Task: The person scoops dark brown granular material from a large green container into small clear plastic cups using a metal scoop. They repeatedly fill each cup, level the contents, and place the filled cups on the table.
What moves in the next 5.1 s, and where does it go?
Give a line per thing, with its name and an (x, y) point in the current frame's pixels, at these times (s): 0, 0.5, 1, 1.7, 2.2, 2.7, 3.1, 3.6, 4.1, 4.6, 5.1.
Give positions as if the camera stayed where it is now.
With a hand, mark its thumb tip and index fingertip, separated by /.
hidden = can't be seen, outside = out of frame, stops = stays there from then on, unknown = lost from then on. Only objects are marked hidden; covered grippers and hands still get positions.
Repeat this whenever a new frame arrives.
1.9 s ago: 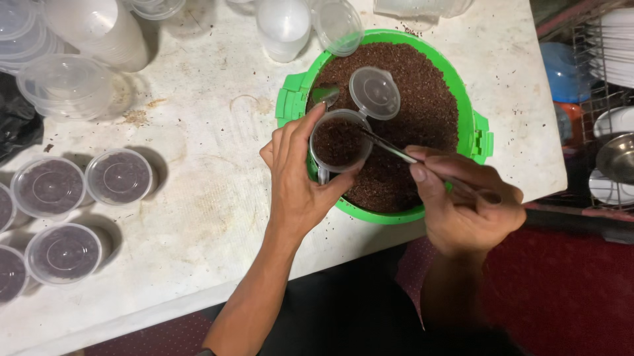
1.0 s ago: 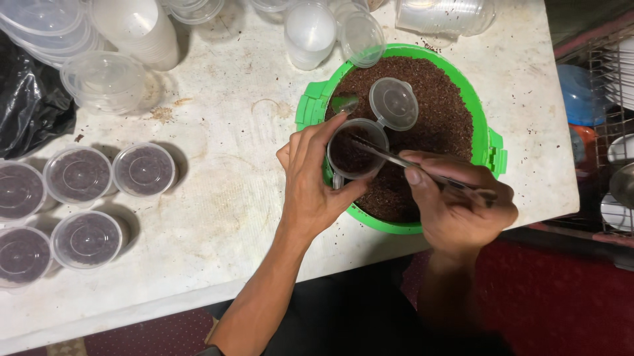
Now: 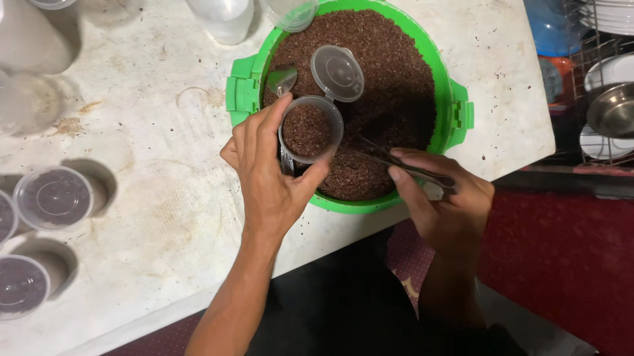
small clear plastic cup with hinged lid: (310, 130) (315, 131) (309, 133) (294, 133) (269, 152) (248, 170) (231, 173) (223, 179) (217, 180) stops
metal tongs: (404, 165) (396, 160) (469, 162) (377, 163) (374, 170) (309, 178) (304, 195) (281, 194) (258, 227) (264, 210) (265, 208)
left hand: (330, 151)/(292, 99) (334, 155)/(296, 101) (330, 153)/(288, 102) (321, 159)/(272, 102) (300, 172)/(244, 119) (280, 192)/(221, 140) (265, 187)/(202, 144) (259, 194)/(193, 151) (247, 200)/(184, 156) stops
right hand: (392, 166)/(401, 160) (384, 157)/(391, 156) (462, 156)/(477, 158) (363, 160)/(379, 167) (358, 160)/(381, 166) (296, 177)/(304, 169) (292, 191)/(298, 192) (267, 189)/(273, 185) (239, 226)/(242, 223) (249, 211)/(256, 204) (246, 204)/(250, 204)

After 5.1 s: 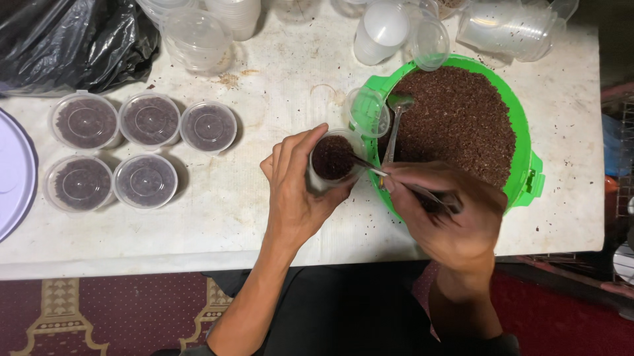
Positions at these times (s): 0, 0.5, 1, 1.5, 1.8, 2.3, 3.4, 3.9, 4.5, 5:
small clear plastic cup with hinged lid: (337, 158) (332, 156) (314, 159) (309, 161) (309, 161) (309, 161) (309, 161) (309, 161) (323, 157) (445, 130)
metal tongs: (401, 183) (436, 184) (438, 153) (438, 153) (436, 156) (434, 158) (423, 146) (422, 155) (414, 181) (534, 206)
left hand: (353, 182)/(326, 129) (352, 186)/(320, 123) (326, 187)/(300, 137) (336, 171)/(326, 142) (341, 165)/(338, 149) (332, 159)/(329, 158) (264, 102)/(275, 82) (332, 189)/(300, 119) (339, 180)/(300, 117) (434, 163)/(449, 79)
right hand: (384, 176)/(393, 175) (430, 179)/(453, 183) (449, 154)/(465, 151) (455, 152)/(468, 145) (451, 155)/(465, 148) (449, 158)/(466, 154) (433, 149)/(450, 140) (431, 157)/(447, 151) (410, 180)/(424, 180) (531, 200)/(547, 203)

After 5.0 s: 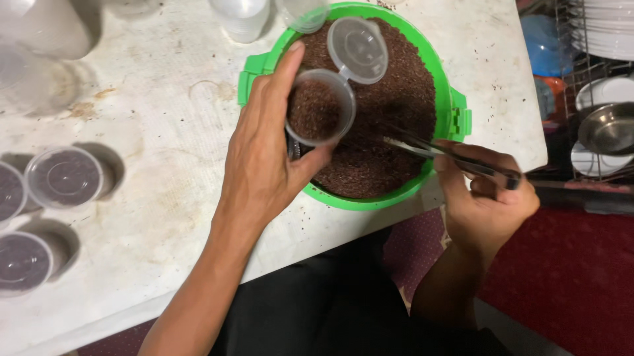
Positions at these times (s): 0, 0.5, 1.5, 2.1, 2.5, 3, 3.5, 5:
small clear plastic cup with hinged lid: (320, 108) (354, 97) (329, 108) (332, 108) (334, 114) (331, 111) (333, 110) (338, 113)
metal tongs: (448, 157) (429, 155) (422, 133) (418, 139) (402, 150) (428, 147) (406, 141) (429, 152)
left hand: (330, 143)/(294, 50) (361, 132)/(345, 43) (338, 146)/(312, 54) (336, 149)/(315, 55) (342, 152)/(320, 61) (337, 151)/(314, 56) (341, 148)/(317, 57) (353, 146)/(321, 58)
right hand: (444, 150)/(458, 151) (420, 150)/(424, 147) (406, 133)/(419, 140) (408, 132)/(425, 136) (387, 148)/(406, 144) (418, 142)/(438, 142) (391, 137)/(407, 138) (422, 150)/(438, 155)

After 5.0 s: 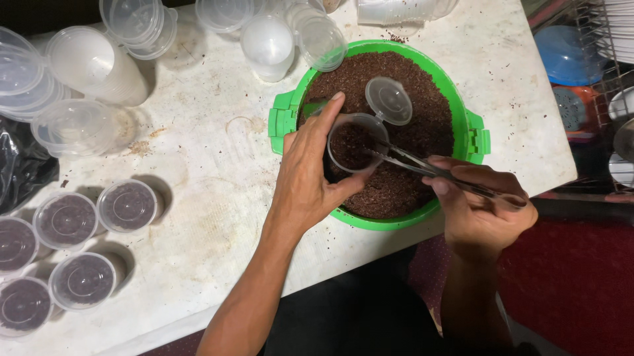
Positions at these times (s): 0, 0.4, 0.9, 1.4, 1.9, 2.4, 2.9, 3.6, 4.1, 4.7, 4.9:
small clear plastic cup with hinged lid: (358, 143) (359, 145) (364, 148) (355, 141) (345, 135) (364, 148) stops
metal tongs: (446, 176) (454, 176) (419, 167) (430, 177) (454, 185) (432, 184) (445, 184) (441, 186) (444, 186) (494, 175) (443, 163)
left hand: (373, 172)/(341, 98) (365, 181)/(345, 101) (370, 181)/(347, 104) (365, 170)/(338, 97) (359, 159)/(325, 94) (374, 175)/(349, 108) (373, 173)/(349, 105) (370, 170)/(343, 103) (370, 170)/(345, 104) stops
right hand: (438, 174)/(454, 179) (442, 171)/(462, 179) (408, 162)/(418, 162) (412, 172)/(428, 174) (443, 179)/(453, 169) (421, 180)/(426, 177) (433, 178)/(438, 177) (429, 181)/(432, 178) (429, 185)/(440, 177) (473, 168)/(497, 187) (433, 160)/(449, 148)

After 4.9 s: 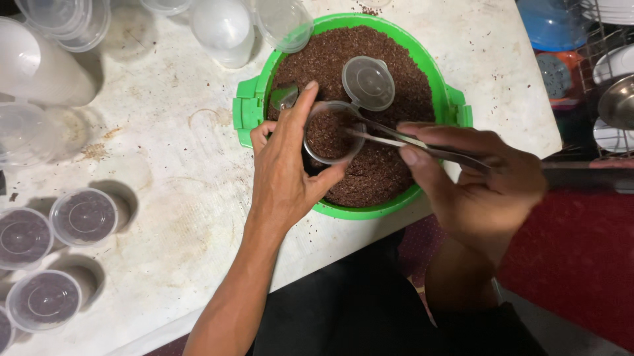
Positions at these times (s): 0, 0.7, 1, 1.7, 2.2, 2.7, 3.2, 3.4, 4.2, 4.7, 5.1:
small clear plastic cup with hinged lid: (333, 133) (283, 165) (236, 210) (222, 205) (224, 205) (229, 203) (230, 202) (231, 203) (233, 200) (228, 203) (229, 206)
metal tongs: (418, 147) (372, 176) (308, 208) (291, 210) (308, 206) (276, 221) (289, 216) (279, 214) (255, 229) (268, 219) (265, 219)
left hand: (349, 160)/(315, 87) (310, 195)/(237, 126) (272, 224)/(203, 179) (256, 216)/(196, 167) (257, 212)/(199, 176) (258, 213)/(199, 172) (261, 208)/(200, 167) (263, 209)/(200, 167) (257, 214)/(206, 165) (257, 210)/(206, 174) (257, 208)/(211, 174)
right hand: (408, 144)/(424, 130) (364, 175)/(388, 168) (295, 213)/(316, 203) (281, 215)/(298, 204) (298, 212)/(321, 203) (269, 228)/(281, 223) (283, 218)/(295, 215) (270, 214)/(283, 214) (250, 227)/(260, 227) (259, 219)/(269, 218) (254, 218)/(265, 214)

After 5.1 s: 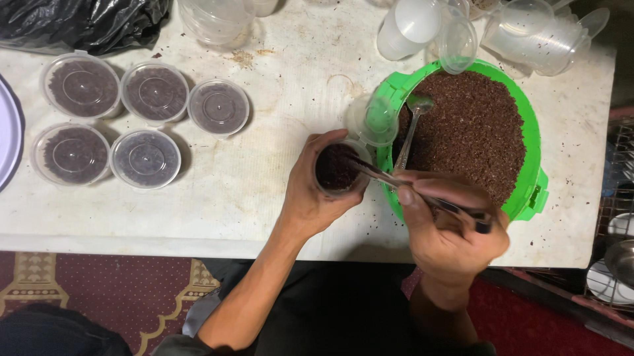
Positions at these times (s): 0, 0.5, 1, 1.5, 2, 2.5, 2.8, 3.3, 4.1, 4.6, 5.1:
metal tongs: (416, 192) (406, 193) (392, 209) (412, 188) (409, 182) (387, 189) (386, 198) (426, 196) (415, 194) (441, 183) (419, 158)
left hand: (365, 182)/(345, 133) (365, 183)/(345, 135) (366, 186)/(342, 135) (362, 181)/(343, 133) (364, 182)/(344, 133) (366, 190)/(345, 133) (369, 200)/(328, 155) (365, 202)/(355, 145) (361, 199)/(351, 146) (367, 194)/(353, 146) (365, 194)/(357, 147)
right hand: (402, 186)/(421, 188) (393, 189)/(412, 195) (377, 209)/(392, 208) (393, 179)/(401, 183) (392, 175)/(398, 177) (377, 192)/(378, 192) (375, 206)/(378, 204) (415, 201)/(434, 204) (415, 188)/(419, 190) (430, 180)/(448, 169) (404, 161)/(412, 152)

